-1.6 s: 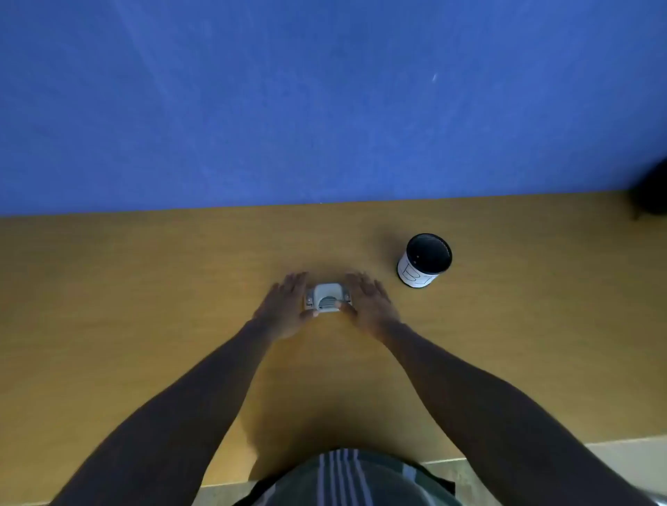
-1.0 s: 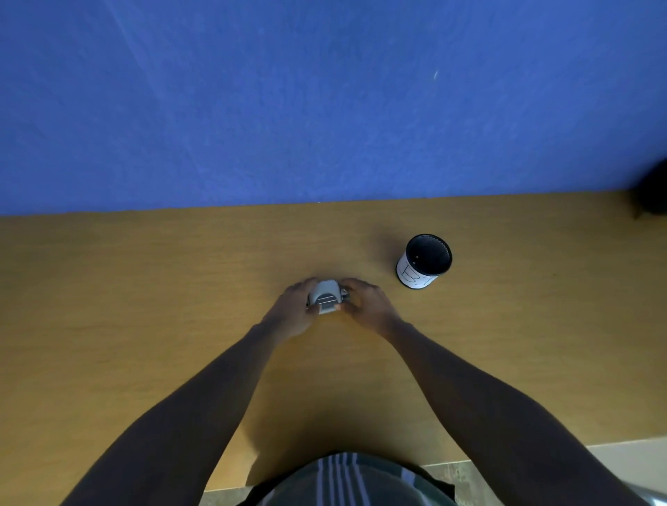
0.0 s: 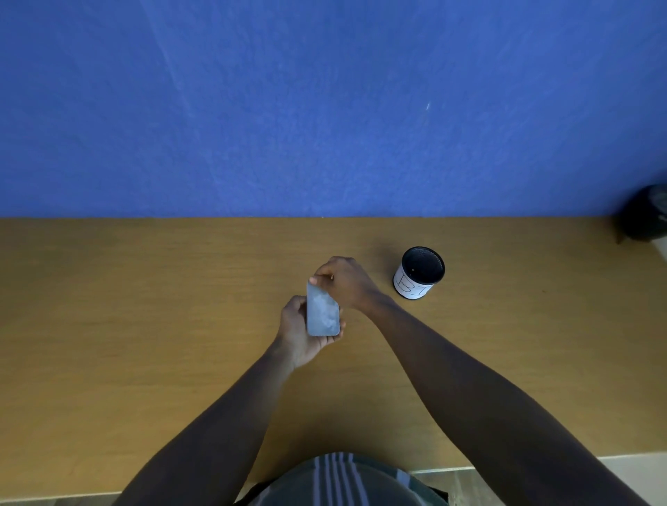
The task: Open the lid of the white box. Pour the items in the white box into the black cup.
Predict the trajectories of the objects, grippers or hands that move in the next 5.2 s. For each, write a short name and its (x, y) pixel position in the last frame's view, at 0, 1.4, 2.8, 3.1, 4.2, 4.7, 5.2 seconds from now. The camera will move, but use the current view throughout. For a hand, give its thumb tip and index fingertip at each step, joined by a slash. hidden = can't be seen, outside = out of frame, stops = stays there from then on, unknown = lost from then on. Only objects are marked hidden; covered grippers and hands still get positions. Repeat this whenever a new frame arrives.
white box (hole punch): (322, 310) (323, 308) (310, 298) (307, 298) (304, 299) (283, 280) (293, 274)
translucent plastic lid: (323, 310) (321, 307) (372, 316) stops
black cup with white label: (419, 272) (419, 272) (419, 272) (419, 272) (399, 271) (338, 295) (319, 298)
left hand: (312, 300)/(339, 302) (312, 299)/(332, 301) (291, 280)/(324, 287) (289, 280)/(322, 287) (294, 281)/(319, 288) (266, 263)/(286, 260) (281, 252)/(293, 257)
right hand: (312, 276)/(318, 287) (316, 272)/(316, 274) (373, 338)/(378, 338) (368, 343)/(374, 340) (381, 283)/(415, 260) (326, 317)/(353, 281) (305, 323)/(330, 282)

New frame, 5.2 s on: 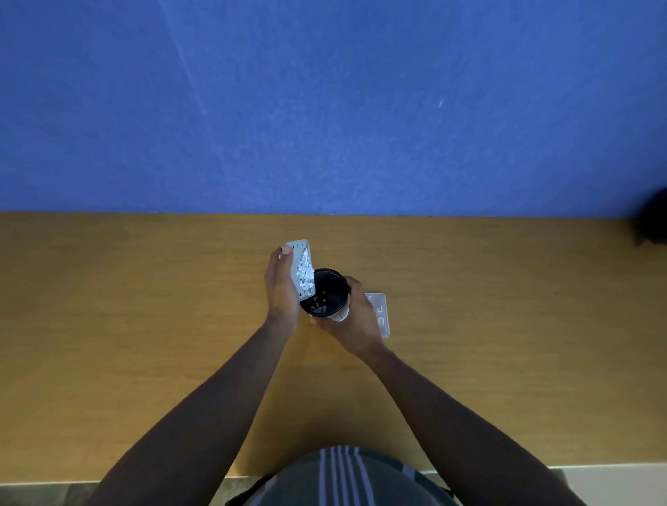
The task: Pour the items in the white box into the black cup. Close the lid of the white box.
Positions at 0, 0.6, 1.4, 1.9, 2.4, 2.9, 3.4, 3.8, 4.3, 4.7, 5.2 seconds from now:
white box (hole punch): (301, 270) (317, 265) (346, 283) (342, 279) (315, 265) (313, 276) (314, 281) (314, 289) (316, 297) stops
translucent plastic lid: (378, 314) (378, 314) (378, 314) (378, 314) (378, 314) (378, 314) (378, 314) (378, 314) (372, 310) (358, 292) (321, 286)
black cup with white label: (326, 295) (332, 297) (340, 307) (344, 304) (361, 296) (418, 290) stops
left hand: (289, 248)/(301, 254) (325, 259)/(326, 254) (356, 297)/(348, 271) (352, 289)/(344, 264) (301, 243)/(323, 246) (299, 255)/(322, 259) (300, 260)/(319, 264) (301, 268)/(322, 272) (302, 276)/(323, 280) (302, 278)/(324, 283) (303, 275)/(328, 282)
right hand: (312, 319)/(338, 279) (312, 319)/(341, 280) (320, 318)/(344, 283) (322, 318)/(347, 281) (343, 316)/(373, 283) (398, 303)/(434, 284) (406, 300)/(448, 279) (383, 327)/(404, 324) (366, 332)/(389, 320) (368, 300)/(365, 291) (327, 309)/(322, 293)

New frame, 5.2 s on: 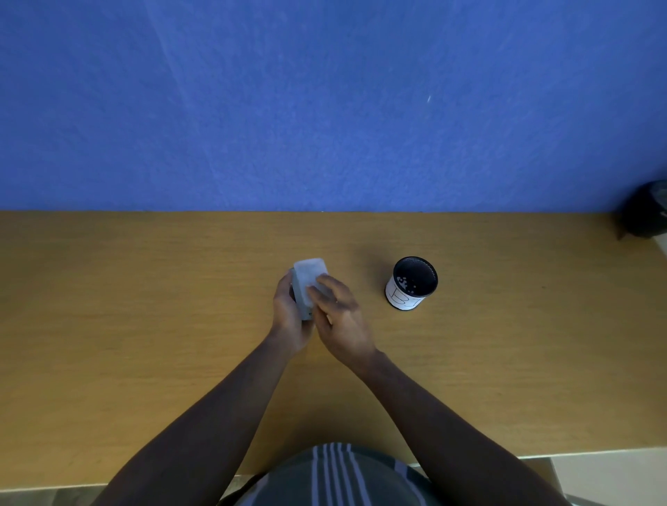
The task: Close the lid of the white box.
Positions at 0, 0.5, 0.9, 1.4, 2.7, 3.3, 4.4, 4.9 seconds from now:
white box (hole punch): (306, 291) (307, 287) (307, 288) (308, 290) (312, 289) (311, 287) (323, 288) (326, 305)
left hand: (293, 272)/(319, 279) (293, 268)/(325, 280) (291, 268)/(325, 280) (295, 267)/(326, 283) (296, 262)/(329, 279) (297, 261)/(328, 281) (304, 270)/(313, 271) (317, 277)/(322, 277)
right hand: (318, 306)/(312, 290) (313, 312)/(310, 292) (315, 312)/(314, 290) (310, 323)/(312, 296) (330, 306)/(317, 297) (321, 316)/(312, 301) (344, 307)/(336, 287) (343, 286)/(332, 285)

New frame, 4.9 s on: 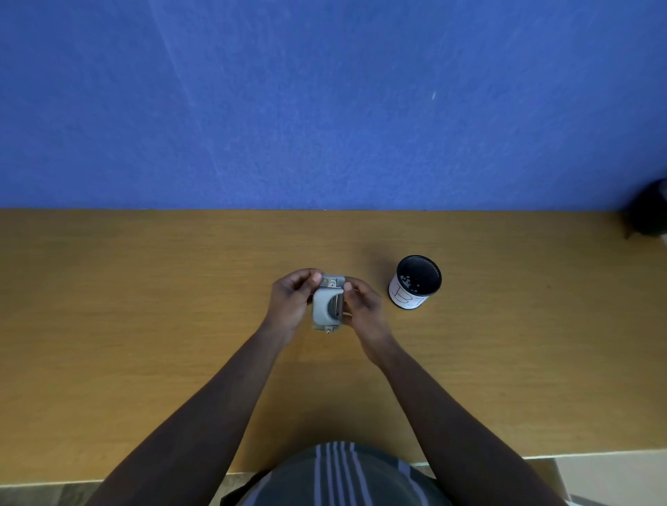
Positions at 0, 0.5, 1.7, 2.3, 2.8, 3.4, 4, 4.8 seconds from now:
white box (hole punch): (328, 304) (330, 306) (336, 305) (328, 311) (326, 315) (327, 321) (325, 317) (323, 292)
left hand: (320, 275)/(324, 276) (323, 277)/(327, 276) (307, 304)/(313, 305) (304, 304)/(305, 301) (311, 299)/(316, 299) (314, 307)/(319, 305) (319, 307)/(315, 302) (315, 287)/(311, 286)
right hand: (346, 284)/(334, 284) (349, 286)/(341, 283) (357, 296)/(344, 302) (347, 299)/(345, 300) (339, 302)/(336, 306) (337, 308)/(333, 309) (333, 309)/(335, 309) (332, 286)/(334, 291)

